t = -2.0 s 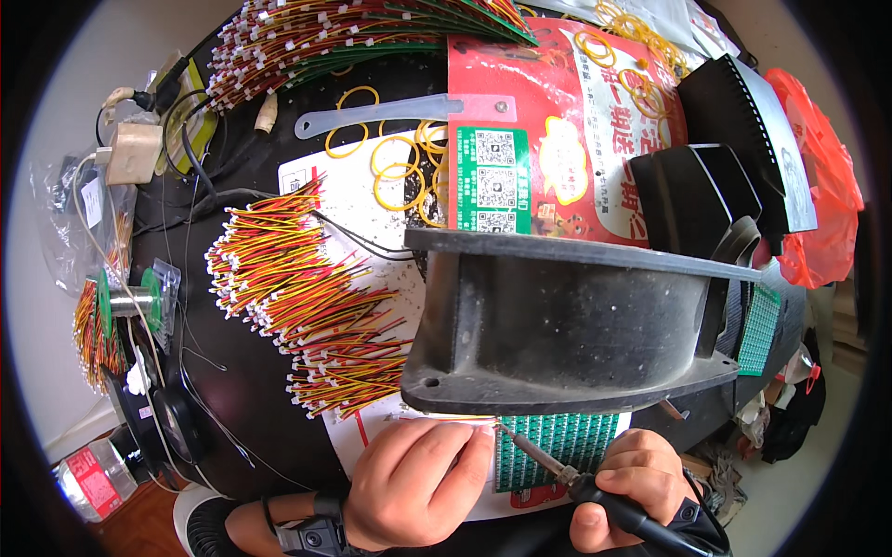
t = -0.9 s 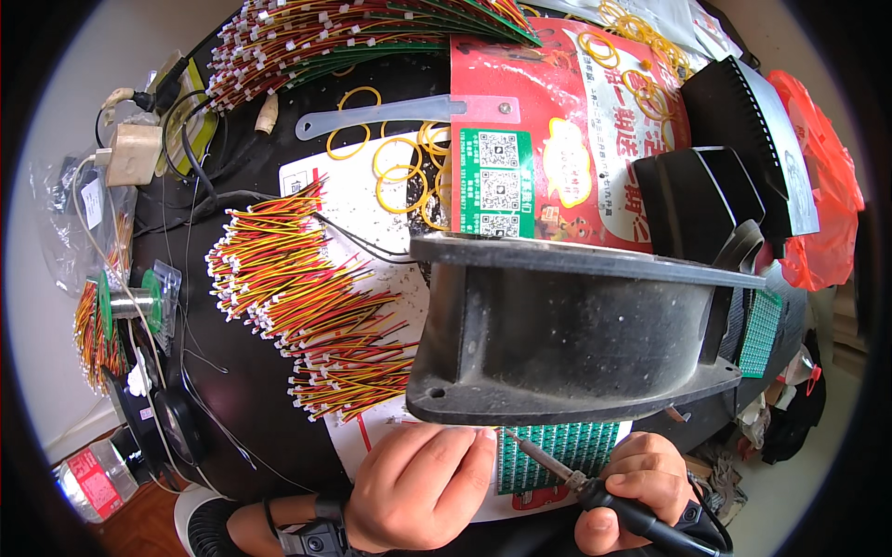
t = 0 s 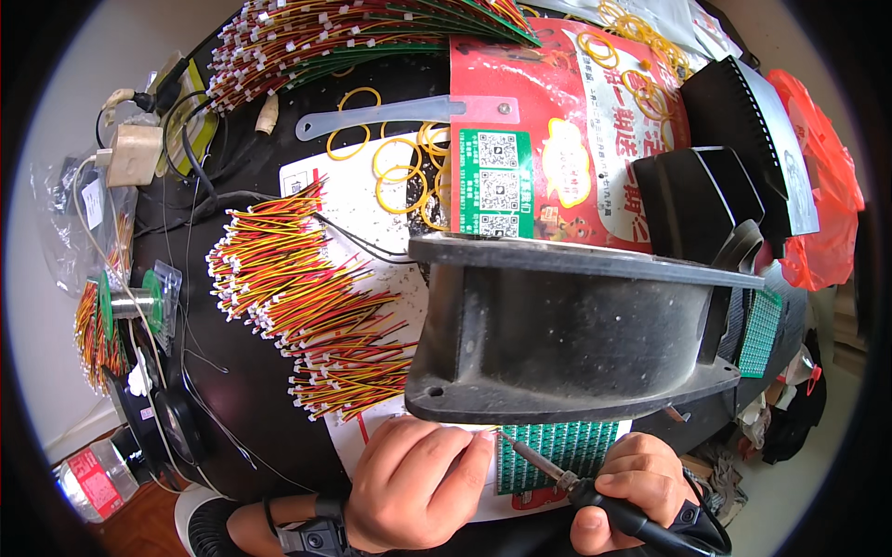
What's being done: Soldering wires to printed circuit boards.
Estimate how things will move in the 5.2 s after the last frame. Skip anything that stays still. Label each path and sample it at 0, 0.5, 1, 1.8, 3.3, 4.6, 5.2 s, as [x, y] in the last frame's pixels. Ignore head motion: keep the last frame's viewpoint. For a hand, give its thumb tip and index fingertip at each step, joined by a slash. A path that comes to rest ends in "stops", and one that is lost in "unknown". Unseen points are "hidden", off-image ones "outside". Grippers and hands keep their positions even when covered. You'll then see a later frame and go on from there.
soldering iron with black handle: [596, 497] [605, 500] [608, 505] [612, 507] [609, 506] [593, 501] [601, 508]
red and yellow wire with white connector: hidden hidden hidden hidden [497, 452] [487, 436] [487, 438]
left hand: [461, 452]/[482, 435] [466, 452]/[487, 436] [459, 454]/[480, 437] [327, 398]/[331, 390] [466, 462]/[479, 449] [459, 457]/[481, 440] [456, 459]/[481, 441]
right hand: [575, 508]/[605, 484] [580, 510]/[608, 488] [592, 521]/[621, 491] [594, 516]/[625, 494] [573, 516]/[613, 489] [575, 514]/[604, 488] [584, 523]/[612, 494]

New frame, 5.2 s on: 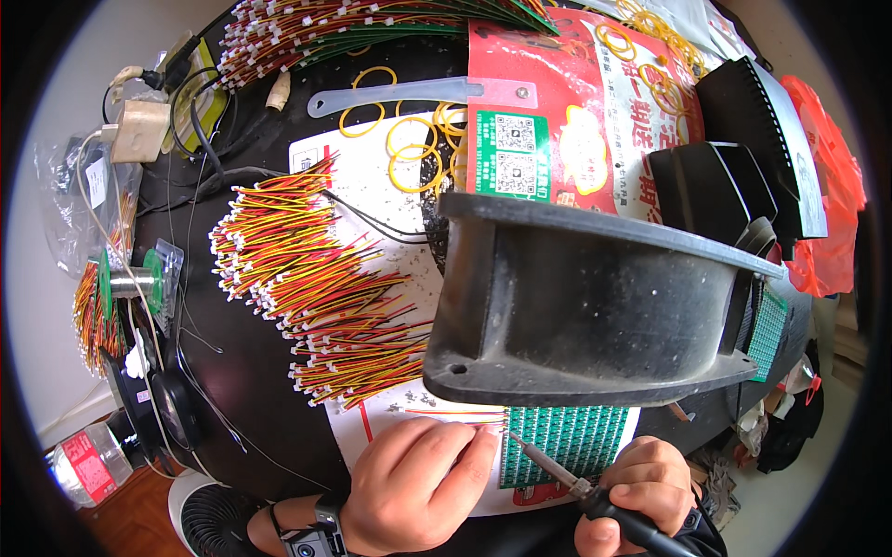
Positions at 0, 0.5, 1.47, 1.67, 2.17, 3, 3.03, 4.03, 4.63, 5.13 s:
soldering iron with black handle: [605, 505] [610, 504] [599, 497] [598, 497] [607, 504] [598, 501] [597, 501] [601, 500] [636, 516] [634, 513]
red and yellow wire with white connector: [491, 430] [471, 442] [484, 432] [485, 432] [489, 431] [488, 431] [488, 431] [489, 430] stops
left hand: [458, 451]/[484, 432] [463, 452]/[489, 437] [460, 453]/[488, 435] [454, 459]/[485, 438] [458, 456]/[490, 432] [458, 453]/[492, 434] [458, 453]/[492, 433] [457, 458]/[484, 439] [495, 452]/[483, 427] [335, 393]/[337, 384]
right hand: [587, 520]/[617, 491] [594, 515]/[625, 486] [579, 510]/[612, 481] [579, 510]/[611, 484] [591, 514]/[620, 487] [582, 510]/[611, 486] [581, 510]/[610, 486] [583, 510]/[613, 484] [631, 528]/[660, 497] [620, 523]/[652, 496]

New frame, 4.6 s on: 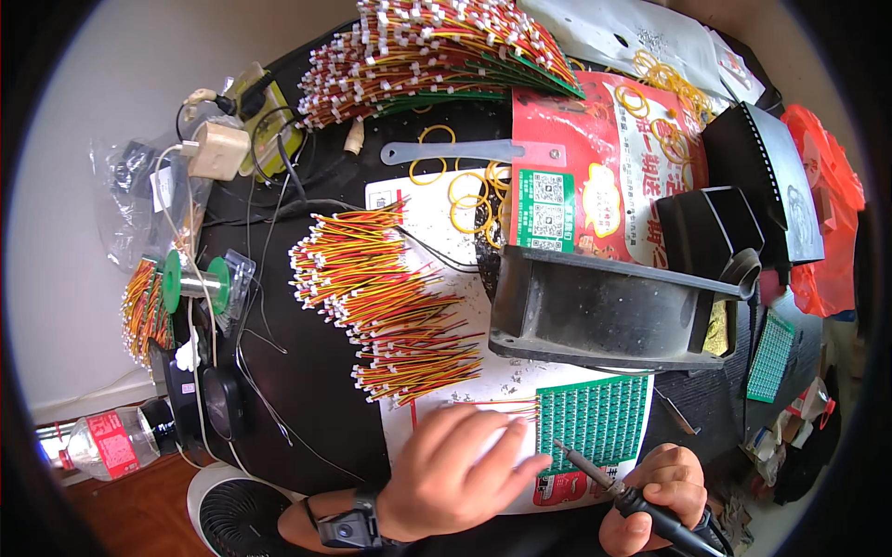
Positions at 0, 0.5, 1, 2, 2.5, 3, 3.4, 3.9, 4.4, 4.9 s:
soldering iron with black handle: [637, 505] [635, 505] [657, 517] [662, 494] [639, 495] [626, 486] [625, 488] [615, 481] [616, 486] [622, 487]
red and yellow wire with white connector: hidden hidden [446, 461] [503, 464] [530, 463] [535, 443] [536, 435] [532, 429] [532, 430] [523, 442]
left hand: [519, 451]/[511, 425] [386, 393]/[391, 384] [438, 435]/[436, 433] [534, 486]/[534, 478] [502, 457]/[516, 446] [507, 454]/[522, 439] [509, 449]/[518, 435] [508, 449]/[521, 429] [501, 450]/[518, 431] [510, 452]/[521, 440]
right hand: [633, 517]/[658, 489] [623, 515]/[651, 488] [645, 533]/[672, 502] [658, 516]/[682, 470] [627, 507]/[654, 474] [616, 499]/[645, 470] [610, 497]/[638, 472] [601, 494]/[629, 470] [603, 501]/[633, 472] [605, 501]/[636, 470]

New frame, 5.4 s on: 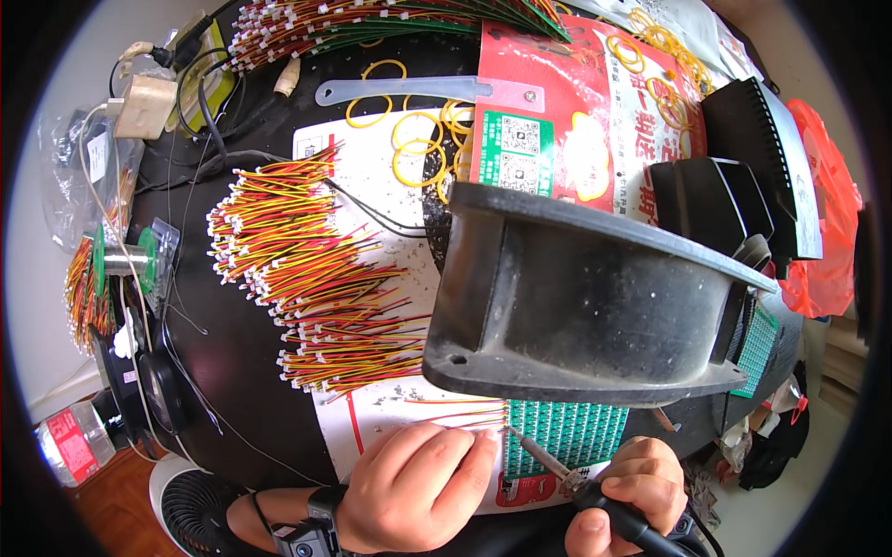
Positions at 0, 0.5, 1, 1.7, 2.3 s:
soldering iron with black handle: [596, 499] [594, 499] [601, 503] [595, 500] [613, 514]
right hand: [579, 512]/[614, 485] [578, 510]/[611, 485] [585, 516]/[618, 484] [580, 512]/[613, 485] [604, 536]/[634, 501]

